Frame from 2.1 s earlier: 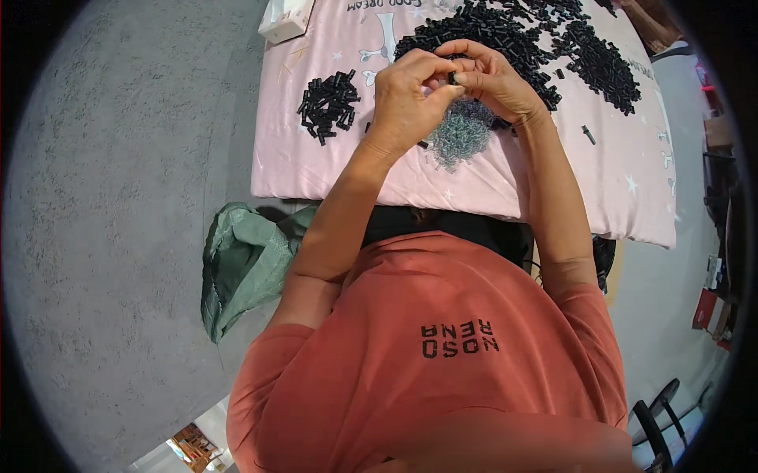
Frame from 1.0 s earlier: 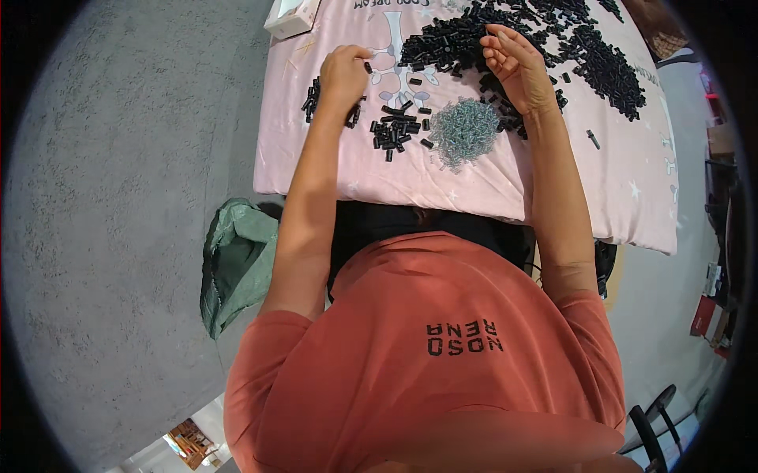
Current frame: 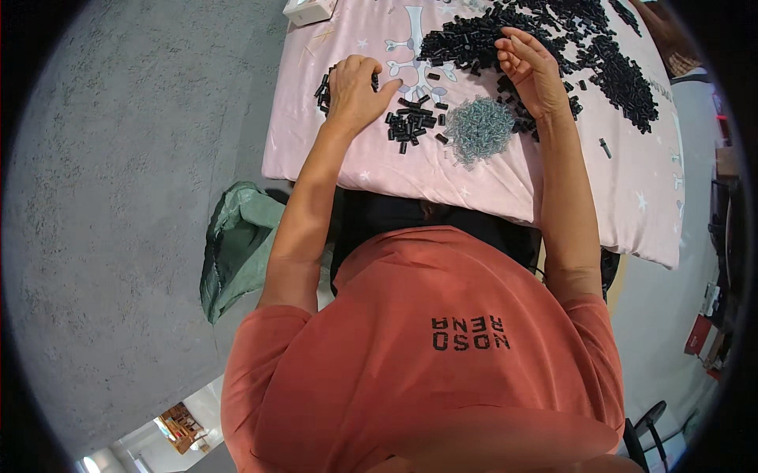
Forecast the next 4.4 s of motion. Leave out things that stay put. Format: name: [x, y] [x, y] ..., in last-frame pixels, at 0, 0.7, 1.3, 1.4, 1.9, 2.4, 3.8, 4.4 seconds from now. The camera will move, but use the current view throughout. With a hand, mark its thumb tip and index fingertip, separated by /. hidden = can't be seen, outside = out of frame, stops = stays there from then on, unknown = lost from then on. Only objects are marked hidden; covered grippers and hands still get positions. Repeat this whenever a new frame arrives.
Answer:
small black plastic clip half: [434, 76] [434, 76] [434, 76] [434, 76] [434, 76] [434, 75] [461, 66] [470, 60]
left hand: [388, 80]/[378, 73] [377, 101]/[376, 99] [371, 52]/[376, 50] [368, 55]/[374, 53] [411, 73]/[414, 65] [434, 80]/[430, 74] [456, 71]/[455, 60] [424, 63]/[423, 58]
right hand: [514, 41]/[503, 30] [514, 40]/[503, 28] [515, 41]/[503, 29] [515, 41]/[502, 29] [515, 40]/[504, 31] [498, 47]/[491, 41] [469, 63]/[463, 56] [477, 59]/[471, 52]

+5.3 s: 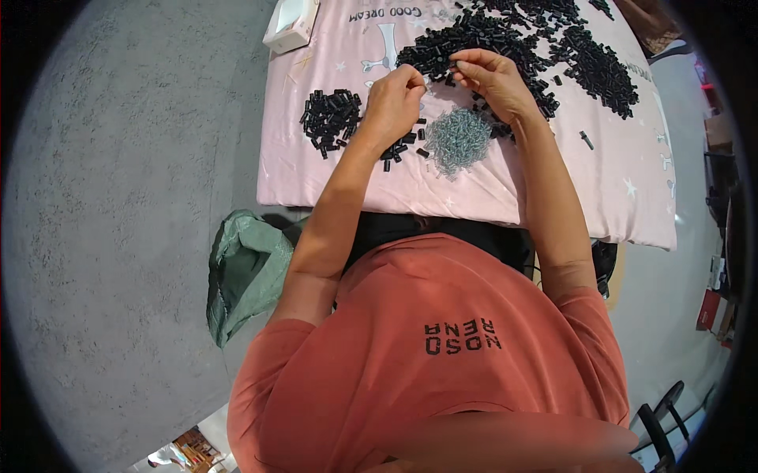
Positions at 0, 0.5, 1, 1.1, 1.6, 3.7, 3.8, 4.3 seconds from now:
small black plastic clip half: [452, 64] [464, 55] [482, 46] [474, 49] [464, 57] [455, 65] [455, 65] [449, 70]
left hand: [421, 90]/[419, 87] [427, 92]/[424, 88] [445, 82]/[447, 80] [443, 84]/[444, 82] [438, 79]/[437, 73] [427, 94]/[426, 90] [427, 94]/[426, 90] [437, 75]/[434, 73]
right hand: [459, 64]/[451, 58] [470, 55]/[463, 51] [488, 47]/[481, 41] [481, 50]/[474, 44] [471, 57]/[463, 51] [463, 64]/[455, 61] [463, 64]/[454, 61] [456, 67]/[449, 66]

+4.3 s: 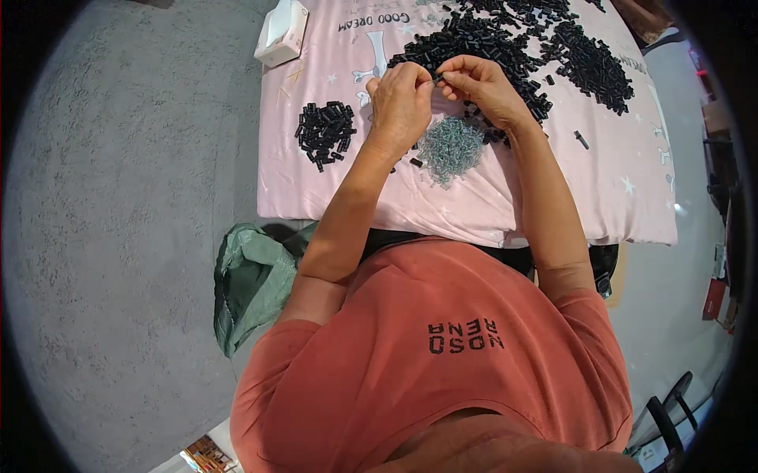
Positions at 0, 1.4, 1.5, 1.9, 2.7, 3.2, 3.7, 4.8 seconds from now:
small black plastic clip half: [439, 76] [440, 75] [438, 76] [437, 79] [435, 81] [434, 80] [436, 83] [440, 95]
left hand: [427, 83]/[424, 81] [433, 82]/[430, 79] [432, 83]/[430, 81] [430, 86]/[432, 81] [429, 91]/[429, 85] [426, 90]/[426, 85] [431, 90]/[431, 87] [445, 107]/[442, 85]

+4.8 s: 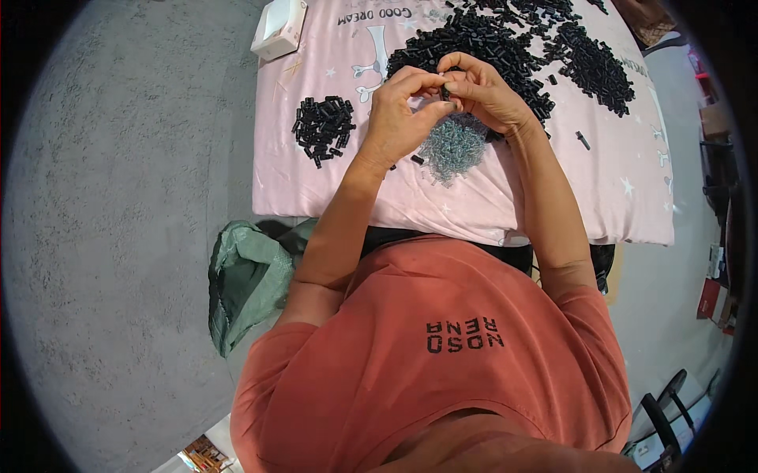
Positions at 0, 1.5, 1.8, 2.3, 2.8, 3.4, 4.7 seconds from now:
small black plastic clip half: [444, 92] hidden [350, 93] stops
left hand: [449, 105]/[446, 82] [383, 83]/[382, 79] [429, 77]/[431, 65] [424, 94]/[425, 82] [424, 88]/[428, 80] [440, 87]/[439, 80] [433, 71]/[436, 64]
right hand: [449, 82]/[440, 71] [488, 44]/[484, 43] [486, 46]/[482, 43] [481, 48]/[476, 45] [479, 49]/[474, 45] [488, 46]/[483, 42] [504, 45]/[499, 32]

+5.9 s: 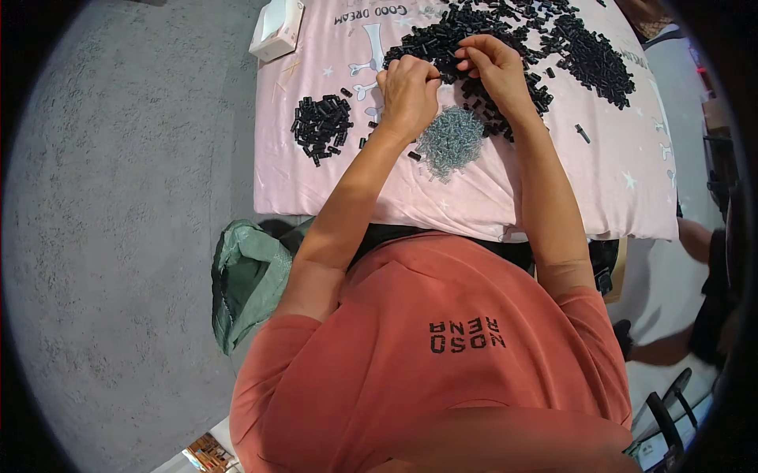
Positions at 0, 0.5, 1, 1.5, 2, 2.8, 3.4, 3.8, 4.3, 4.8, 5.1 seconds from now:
small metal spring: hidden hidden hidden hidden hidden hidden hidden [423, 101] [426, 81] stops
left hand: [436, 84]/[436, 77] [431, 74]/[431, 69] [430, 70]/[431, 66] [408, 71]/[407, 66] [424, 108]/[427, 107] [417, 109]/[423, 108] [419, 107]/[419, 102] [419, 102]/[425, 99] [420, 84]/[423, 77] stops
right hand: [469, 49]/[458, 44] [447, 68]/[439, 63] [445, 72]/[437, 64] [446, 70]/[439, 63] [450, 64]/[443, 58] [448, 66]/[441, 62] [448, 67]/[440, 62] [447, 67]/[440, 63] [439, 78]/[432, 77] [432, 82]/[430, 82] [432, 82]/[429, 83]

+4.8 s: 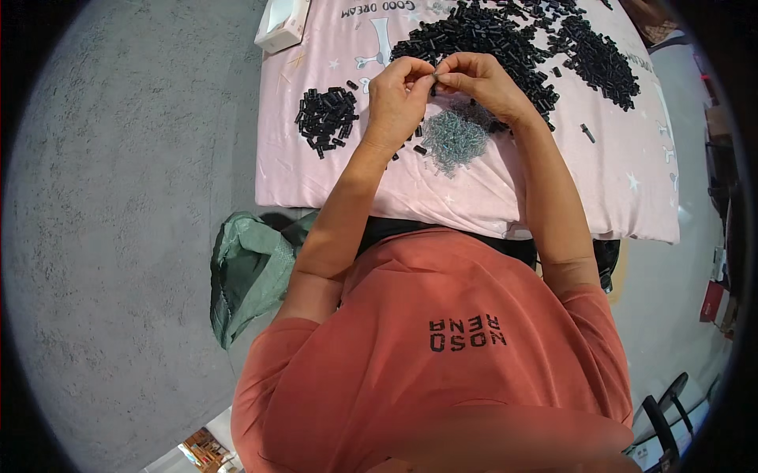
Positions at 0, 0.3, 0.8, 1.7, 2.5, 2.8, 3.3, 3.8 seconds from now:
small black plastic clip half: [438, 78] [436, 78] [431, 80] [439, 78] [437, 73] [438, 74] [451, 57] [447, 62]
left hand: [430, 78]/[430, 72] [427, 76]/[428, 74] [423, 74]/[430, 89] [418, 82]/[422, 88] [426, 76]/[426, 77] [431, 75]/[426, 78] [430, 92]/[424, 88] [432, 79]/[427, 76]
right hand: [440, 77]/[437, 77] [440, 77]/[436, 78] [438, 79]/[432, 76] [445, 78]/[441, 77] [444, 71]/[434, 69] [444, 71]/[436, 70] [459, 55]/[449, 51] [453, 60]/[443, 58]

